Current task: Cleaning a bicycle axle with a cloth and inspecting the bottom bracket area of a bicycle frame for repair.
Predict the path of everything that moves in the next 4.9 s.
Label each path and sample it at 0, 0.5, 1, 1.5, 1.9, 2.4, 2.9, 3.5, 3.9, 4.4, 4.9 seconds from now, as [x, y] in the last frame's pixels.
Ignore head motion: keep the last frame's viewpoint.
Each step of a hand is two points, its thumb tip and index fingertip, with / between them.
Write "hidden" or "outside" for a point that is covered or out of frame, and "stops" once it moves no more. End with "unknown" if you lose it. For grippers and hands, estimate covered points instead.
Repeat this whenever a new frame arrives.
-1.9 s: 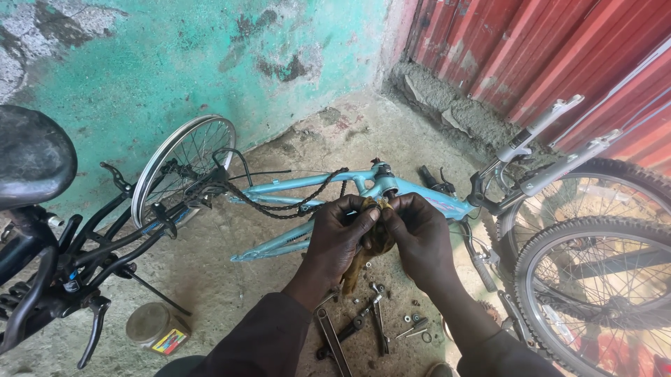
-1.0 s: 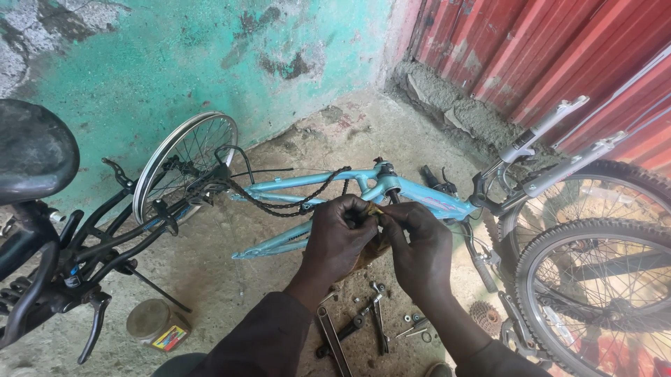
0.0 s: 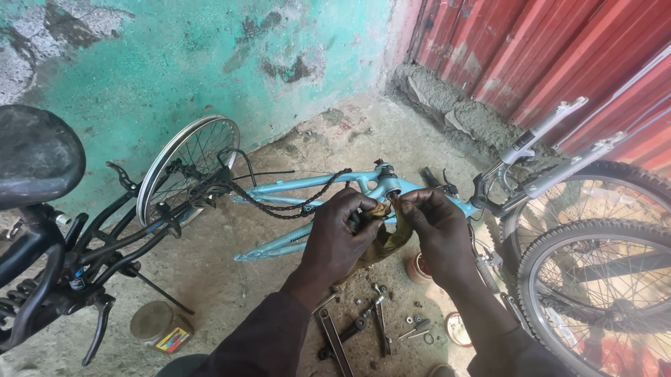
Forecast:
dirty yellow-brown cloth: [382, 237] [372, 247] [371, 250] [369, 241] [346, 275] [352, 289] stops
black bottom bracket cup: hidden hidden hidden hidden hidden [351, 222] [374, 211] [380, 213] stops
left hand: [379, 220]/[375, 212] [381, 224]/[380, 214] [378, 212]/[377, 212] [364, 204]/[368, 208] [361, 226]/[351, 227] [345, 213]/[350, 202] [363, 205]/[370, 194] [373, 209]/[381, 197] stops
right hand: [402, 208]/[399, 202] [386, 219]/[384, 212] [392, 212]/[393, 208] [385, 222]/[386, 219] [393, 227]/[402, 221] [392, 219]/[388, 215] [394, 216]/[396, 204] [391, 212]/[393, 207] [389, 214]/[392, 210] [391, 209]/[391, 206] [390, 213]/[385, 202]

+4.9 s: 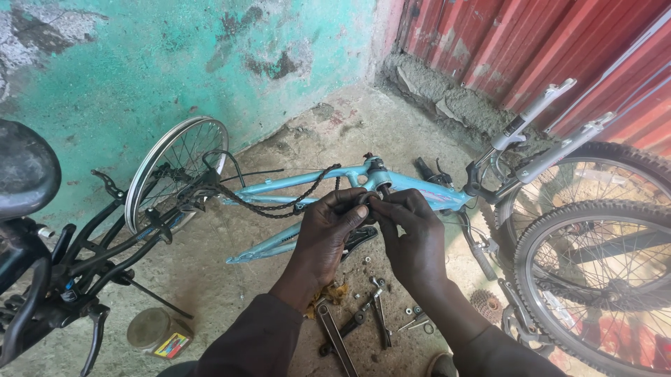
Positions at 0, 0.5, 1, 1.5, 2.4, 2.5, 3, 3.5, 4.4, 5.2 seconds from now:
right hand: [377, 210]/[372, 200] [372, 212]/[376, 207] [371, 214]/[377, 210] [372, 215]/[381, 206] [374, 220]/[382, 217] [374, 222]/[382, 218] [375, 215]/[383, 214] [372, 218]/[379, 211] [377, 212]/[376, 205] [364, 225]/[368, 212]

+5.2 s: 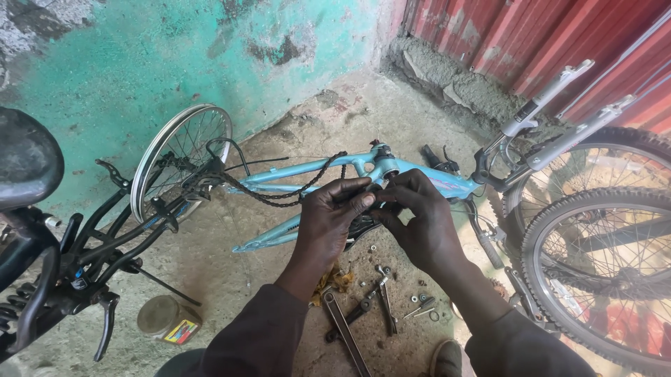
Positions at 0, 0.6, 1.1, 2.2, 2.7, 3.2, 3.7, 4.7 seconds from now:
left hand: [371, 197]/[368, 179] [372, 192]/[369, 178] [371, 192]/[370, 181] [358, 185]/[371, 206] [354, 187]/[377, 199] [362, 187]/[383, 204] stops
right hand: [370, 214]/[374, 200] [370, 216]/[376, 203] [365, 218]/[376, 203] [361, 229]/[371, 199] [365, 220]/[378, 191] [367, 223]/[378, 197] [364, 222]/[374, 197] [360, 223]/[375, 206]

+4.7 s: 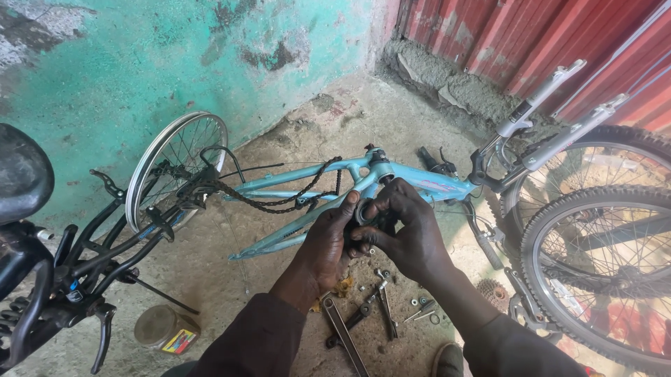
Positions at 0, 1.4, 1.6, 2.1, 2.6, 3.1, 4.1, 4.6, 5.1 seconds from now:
black bottom bracket cup: [365, 212] [368, 203] [362, 199] [362, 200] [360, 200] [356, 197] [379, 198] [383, 206] [378, 210]
left hand: [352, 193]/[378, 210] [353, 202]/[372, 188] [347, 196]/[368, 183] [344, 195]/[365, 192] [341, 192]/[365, 198] [336, 191]/[362, 192] [377, 199]/[379, 187] [382, 215]/[391, 189] [374, 218]/[374, 199]
right hand: [353, 231]/[368, 214] [359, 218]/[369, 210] [356, 220]/[363, 203] [365, 219]/[359, 200] [363, 221]/[369, 194] [365, 220]/[367, 202] [371, 216]/[385, 181] [402, 198]/[380, 219] [379, 228]/[380, 189]

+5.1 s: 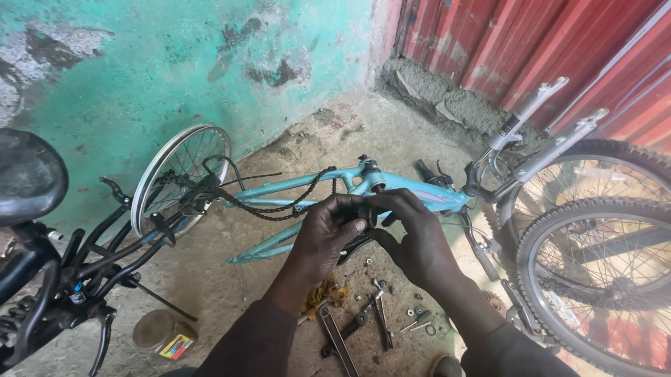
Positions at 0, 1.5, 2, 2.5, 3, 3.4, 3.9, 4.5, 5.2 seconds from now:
black bottom bracket cup: [366, 214] [364, 221] [368, 225] [367, 230] [363, 230] [360, 228] [371, 229] [369, 227] [361, 215]
left hand: [363, 222]/[364, 204] [366, 231]/[372, 209] [365, 225]/[370, 214] [369, 224]/[363, 227] [360, 218]/[358, 229] [353, 211]/[361, 223] [370, 228]/[367, 215] [368, 219]/[365, 220] [343, 205]/[363, 208]
right hand: [366, 230]/[367, 194] [383, 216]/[371, 221] [376, 222]/[372, 220] [379, 217]/[366, 231] [368, 226]/[367, 228] [361, 247]/[358, 222] [389, 207]/[367, 237] [377, 212]/[366, 219] [358, 238]/[372, 217]

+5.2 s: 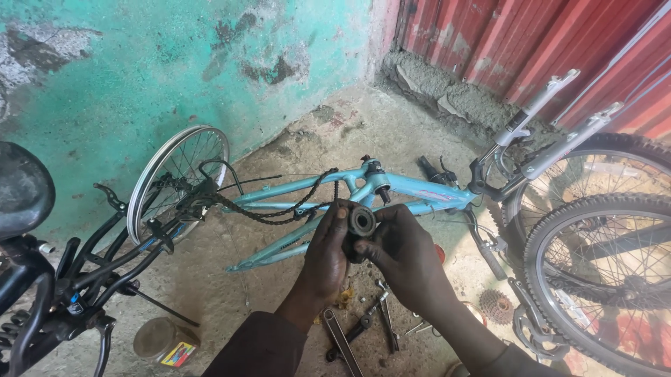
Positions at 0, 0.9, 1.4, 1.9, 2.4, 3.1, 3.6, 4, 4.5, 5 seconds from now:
black bottom bracket cup: [362, 221] [368, 231] [366, 232] [367, 224] [368, 226] [368, 231] [366, 228] [344, 231] [339, 229] [341, 224]
left hand: [343, 212]/[363, 214] [350, 222]/[365, 226] [355, 228]/[358, 235] [356, 222]/[360, 221] [362, 222]/[364, 227] [359, 220]/[365, 230] [348, 216]/[361, 229] [333, 216]/[347, 221] [318, 205]/[344, 216] [324, 198]/[348, 210]
right hand: [359, 247]/[373, 223] [360, 254]/[372, 219] [358, 245]/[376, 227] [358, 242]/[387, 217] [364, 238]/[376, 232] [365, 244]/[376, 226] [360, 243]/[376, 209] [375, 230]/[383, 240] [409, 198]/[381, 211] [398, 190]/[381, 201]

